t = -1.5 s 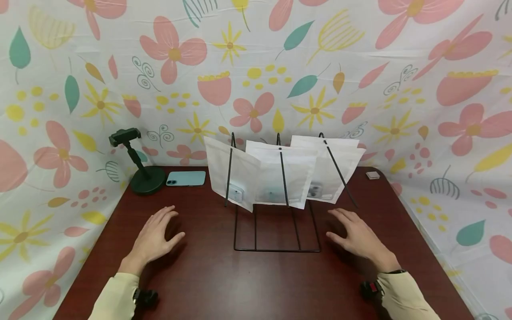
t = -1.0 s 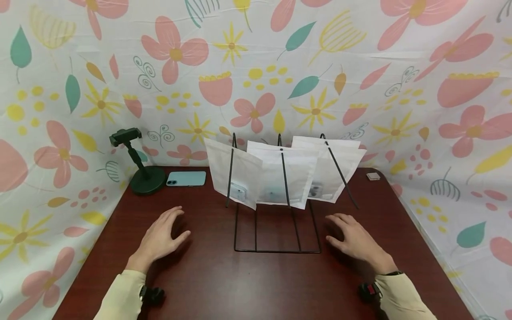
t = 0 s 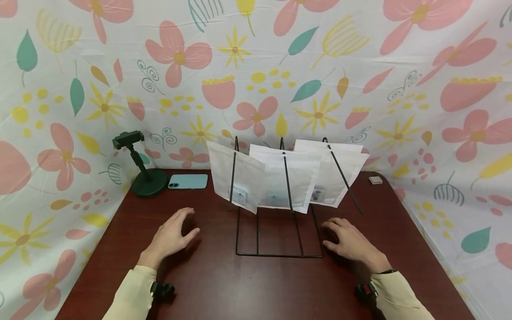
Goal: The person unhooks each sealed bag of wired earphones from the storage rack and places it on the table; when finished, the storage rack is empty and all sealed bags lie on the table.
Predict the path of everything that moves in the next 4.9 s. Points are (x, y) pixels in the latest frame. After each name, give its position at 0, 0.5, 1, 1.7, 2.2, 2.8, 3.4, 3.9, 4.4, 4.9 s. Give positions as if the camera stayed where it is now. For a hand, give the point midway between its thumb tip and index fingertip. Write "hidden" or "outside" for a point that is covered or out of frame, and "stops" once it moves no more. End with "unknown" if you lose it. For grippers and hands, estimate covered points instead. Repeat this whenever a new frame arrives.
left hand: (205, 220) (210, 214) (212, 205) (217, 194) (219, 189) (222, 186) (225, 183) (226, 183) (227, 188) (230, 194)

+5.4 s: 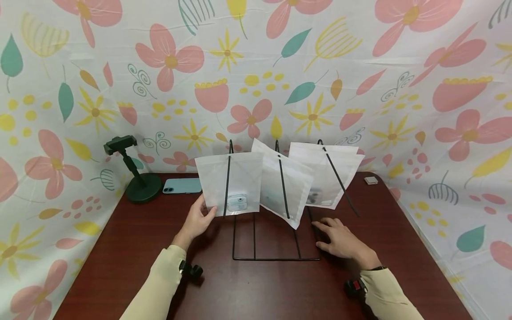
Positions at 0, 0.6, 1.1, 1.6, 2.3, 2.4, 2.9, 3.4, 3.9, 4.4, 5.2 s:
white sealed earphone bag: (230, 185) (230, 188) (230, 191) (230, 195) (230, 204) (230, 205) (230, 211) (230, 216) (231, 224) (231, 228) (229, 236)
left hand: (226, 199) (225, 202) (226, 206) (226, 210) (225, 219) (225, 220) (224, 226) (224, 231) (225, 239) (227, 244) (225, 251)

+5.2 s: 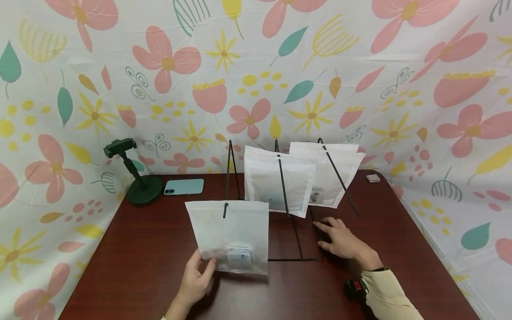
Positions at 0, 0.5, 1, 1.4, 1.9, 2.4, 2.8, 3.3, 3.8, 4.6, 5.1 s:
white sealed earphone bag: (230, 237) (229, 242) (227, 248) (228, 254) (210, 254) (198, 252) (188, 251) (180, 242) (186, 231) (197, 222) (203, 219)
left hand: (225, 252) (224, 256) (221, 260) (219, 263) (204, 267) (192, 266) (183, 266) (172, 261) (172, 248) (181, 238) (188, 233)

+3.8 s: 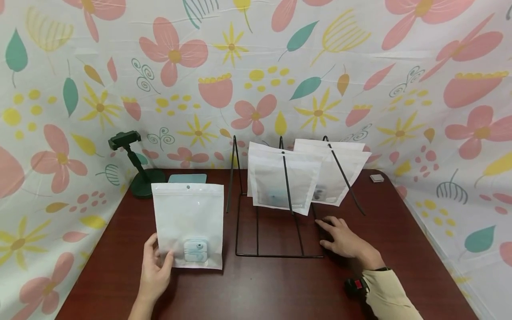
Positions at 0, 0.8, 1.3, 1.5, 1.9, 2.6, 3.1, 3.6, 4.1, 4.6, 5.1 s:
white sealed earphone bag: (189, 226) (201, 217) (207, 215) (208, 215) (208, 216) (208, 219) (210, 220) (211, 223) (211, 225) stops
left hand: (175, 242) (184, 233) (190, 228) (193, 228) (192, 227) (197, 227) (199, 227) (200, 228) (201, 232) stops

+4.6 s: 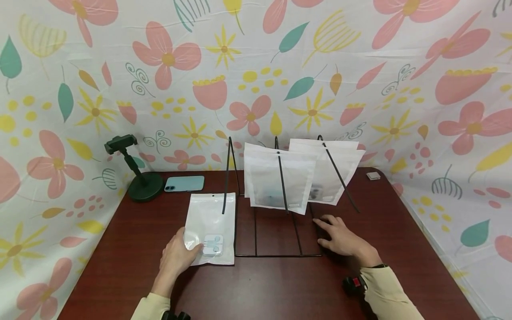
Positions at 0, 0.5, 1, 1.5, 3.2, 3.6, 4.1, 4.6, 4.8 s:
left hand: (200, 237) (200, 237) (198, 235) (215, 226) (242, 213) (247, 207) (251, 201) (253, 196) (253, 194)

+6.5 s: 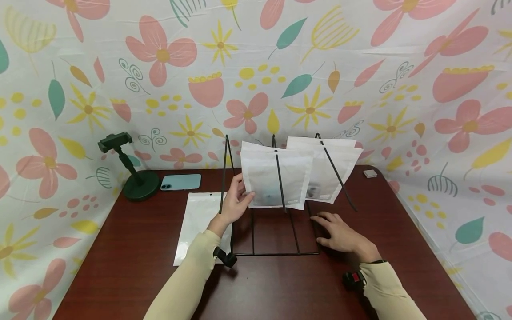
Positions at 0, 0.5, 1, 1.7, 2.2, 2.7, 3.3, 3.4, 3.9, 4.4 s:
white sealed earphone bag: (277, 181) (277, 182) (279, 189) (280, 197) (280, 204) (281, 210) (281, 213) (281, 213) (281, 217) (282, 222)
left hand: (260, 184) (259, 184) (260, 188) (260, 198) (260, 205) (261, 213) (261, 218) (261, 218) (262, 224) (262, 228)

